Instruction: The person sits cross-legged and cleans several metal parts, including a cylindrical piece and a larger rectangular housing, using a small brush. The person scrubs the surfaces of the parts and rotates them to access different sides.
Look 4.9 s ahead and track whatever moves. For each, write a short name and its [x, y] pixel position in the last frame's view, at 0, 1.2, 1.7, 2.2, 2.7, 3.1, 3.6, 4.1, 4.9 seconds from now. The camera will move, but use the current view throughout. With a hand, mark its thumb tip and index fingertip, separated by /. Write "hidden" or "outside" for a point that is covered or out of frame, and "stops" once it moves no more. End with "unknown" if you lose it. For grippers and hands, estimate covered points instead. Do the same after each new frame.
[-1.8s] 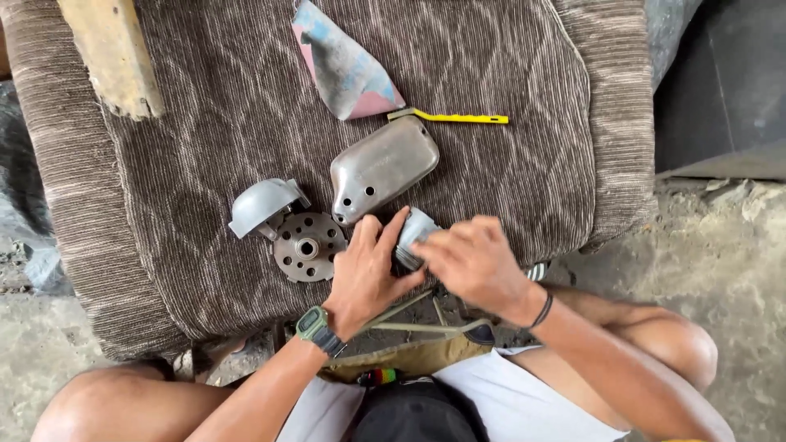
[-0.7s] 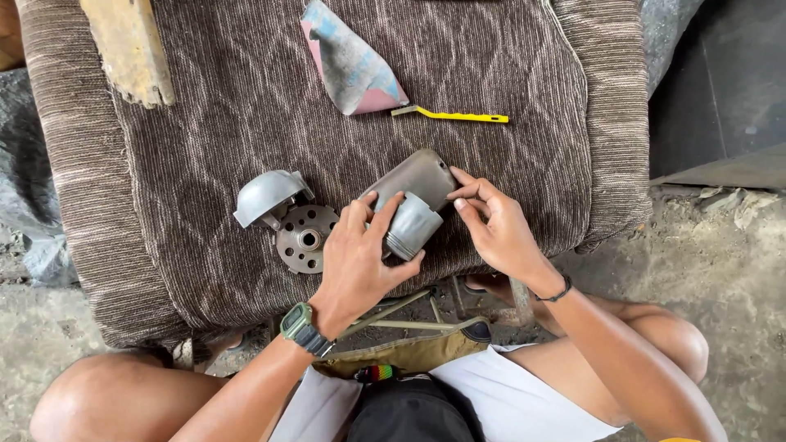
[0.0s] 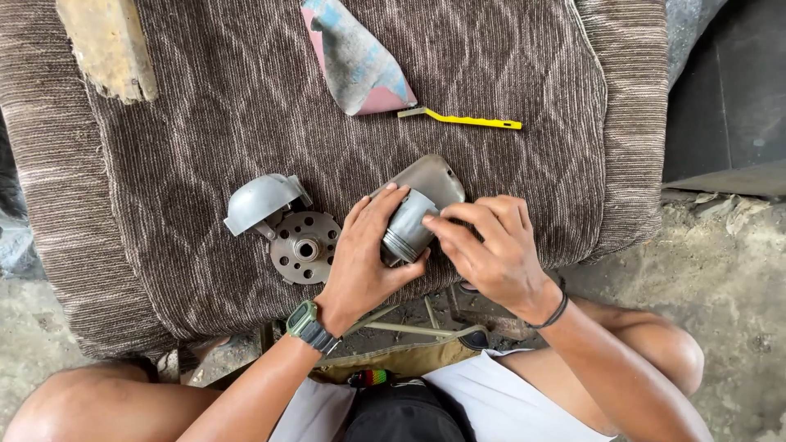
right hand: [432, 235]/[429, 227] [432, 234]/[424, 234] [432, 234]/[426, 232] [439, 239]/[434, 240] [440, 239]/[435, 236] [429, 249]/[433, 249] [429, 244]/[435, 246] [429, 245]/[428, 243] [420, 252]/[421, 249]

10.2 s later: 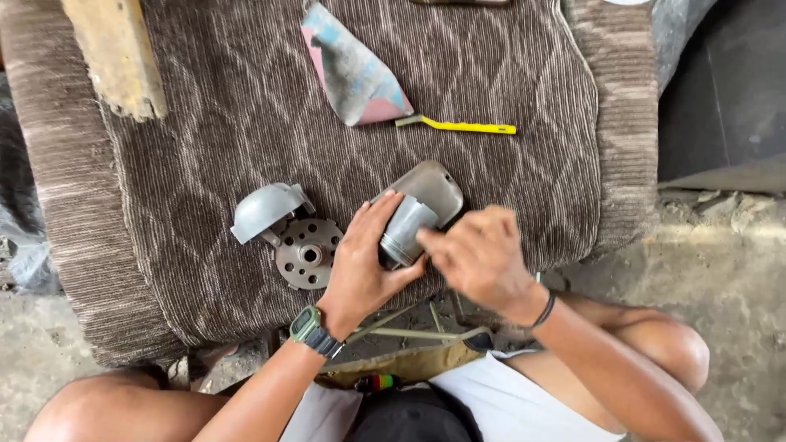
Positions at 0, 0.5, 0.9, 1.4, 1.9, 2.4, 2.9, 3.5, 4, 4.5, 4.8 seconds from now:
right hand: [424, 249]/[425, 239] [419, 254]/[428, 250] [424, 249]/[429, 245] [428, 247]/[427, 239] [427, 248]/[428, 240] [428, 247]/[432, 240] [429, 244]/[437, 242] [419, 257]/[434, 258] [414, 257]/[421, 252] [419, 253]/[422, 244] [428, 244]/[437, 243]

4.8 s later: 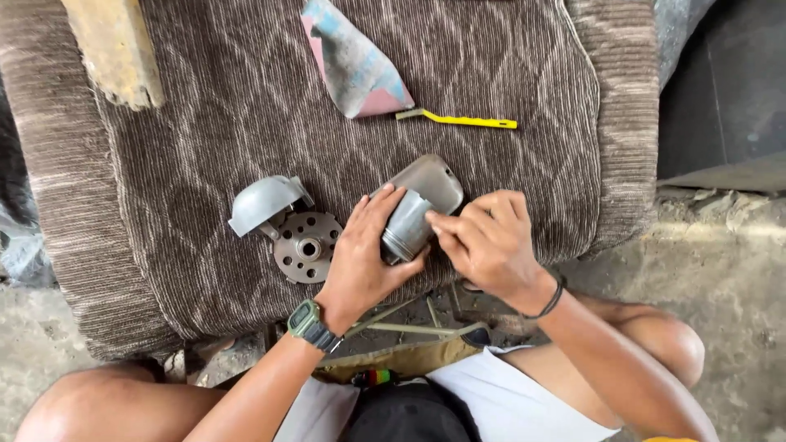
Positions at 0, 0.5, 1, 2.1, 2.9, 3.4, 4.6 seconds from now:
right hand: [429, 238]/[437, 238] [427, 244]/[433, 236] [430, 228]/[428, 221] [418, 232]/[434, 234] [420, 229]/[437, 230] [416, 230]/[433, 234] [424, 219]/[440, 221]

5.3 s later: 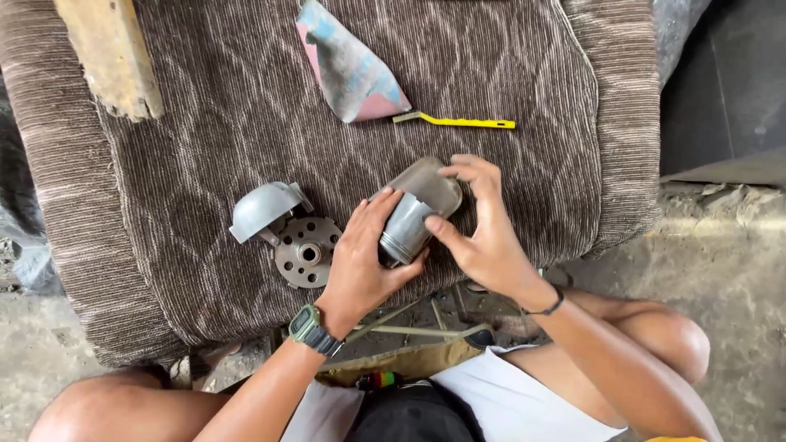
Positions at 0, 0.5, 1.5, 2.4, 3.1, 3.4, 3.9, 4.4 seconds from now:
right hand: [419, 223]/[432, 182] [421, 221]/[439, 170] [420, 226]/[437, 171] [415, 236]/[428, 182] [421, 228]/[432, 173] [418, 232]/[429, 174] stops

